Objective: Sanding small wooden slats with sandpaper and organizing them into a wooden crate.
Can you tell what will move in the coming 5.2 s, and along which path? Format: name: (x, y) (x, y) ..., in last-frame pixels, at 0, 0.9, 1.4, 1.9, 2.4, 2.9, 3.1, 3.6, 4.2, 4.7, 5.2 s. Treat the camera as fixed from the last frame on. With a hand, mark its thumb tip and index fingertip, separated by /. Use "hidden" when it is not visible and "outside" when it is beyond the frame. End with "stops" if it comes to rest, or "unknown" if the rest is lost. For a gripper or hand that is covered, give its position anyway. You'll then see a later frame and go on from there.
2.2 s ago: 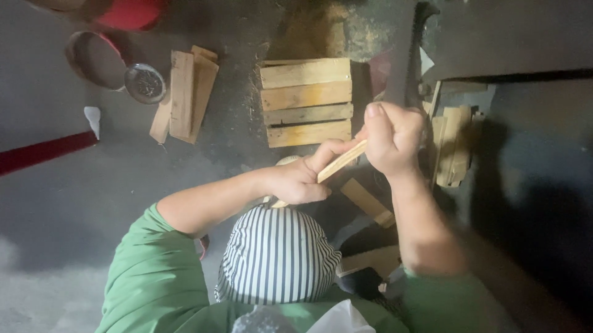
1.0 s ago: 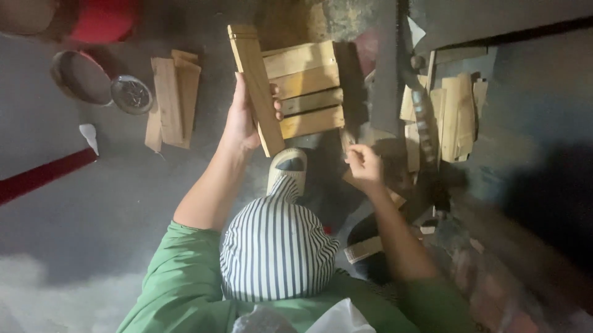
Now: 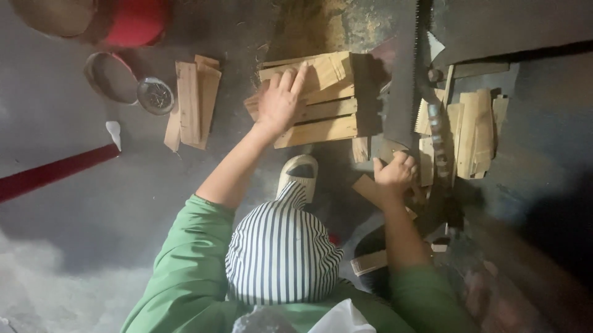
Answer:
hand saw: (400, 97) (401, 95) (405, 96) (340, 117) (343, 117) (342, 113) (339, 113) (331, 134) (337, 163) (353, 159) (327, 124)
left hand: (304, 104)/(305, 66) (308, 99)/(308, 67) (301, 95)/(317, 65) (317, 96)/(320, 86) (323, 90)/(329, 72) (322, 92)/(328, 72) (322, 93)/(328, 70) (319, 92)/(328, 70) (322, 84)/(328, 68) stops
right hand: (376, 161)/(398, 155) (383, 167)/(401, 157) (409, 170)/(424, 165) (367, 202)/(373, 181) (366, 201)/(370, 180) (364, 196)/(365, 190) (365, 186)/(361, 188) (365, 190)/(360, 204) (362, 200)/(365, 185) (369, 205)/(377, 180) (360, 179)/(364, 154)

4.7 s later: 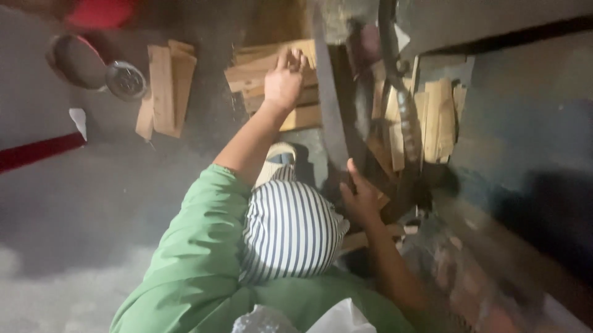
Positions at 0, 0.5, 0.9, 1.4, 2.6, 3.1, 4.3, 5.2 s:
grooved wooden slat: (271, 68) (271, 70) (269, 69) (268, 69) (273, 67) (233, 52) (261, 87) (262, 88)
hand saw: (331, 102) (322, 87) (319, 77) (318, 81) (350, 111) (334, 122) (330, 131) (333, 134)
left hand: (294, 78)/(302, 58) (298, 78)/(303, 57) (298, 80)/(303, 58) (295, 80)/(302, 58) (258, 90)/(251, 73) (239, 81)/(226, 63) (243, 98)/(270, 100) (245, 100)/(271, 103)
right hand: (343, 187)/(349, 164) (334, 163)/(337, 139) (330, 149)/(332, 128) (327, 149)/(330, 129) (350, 190)/(360, 170) (342, 205)/(349, 193) (343, 208)/(351, 190) (339, 202)/(345, 191)

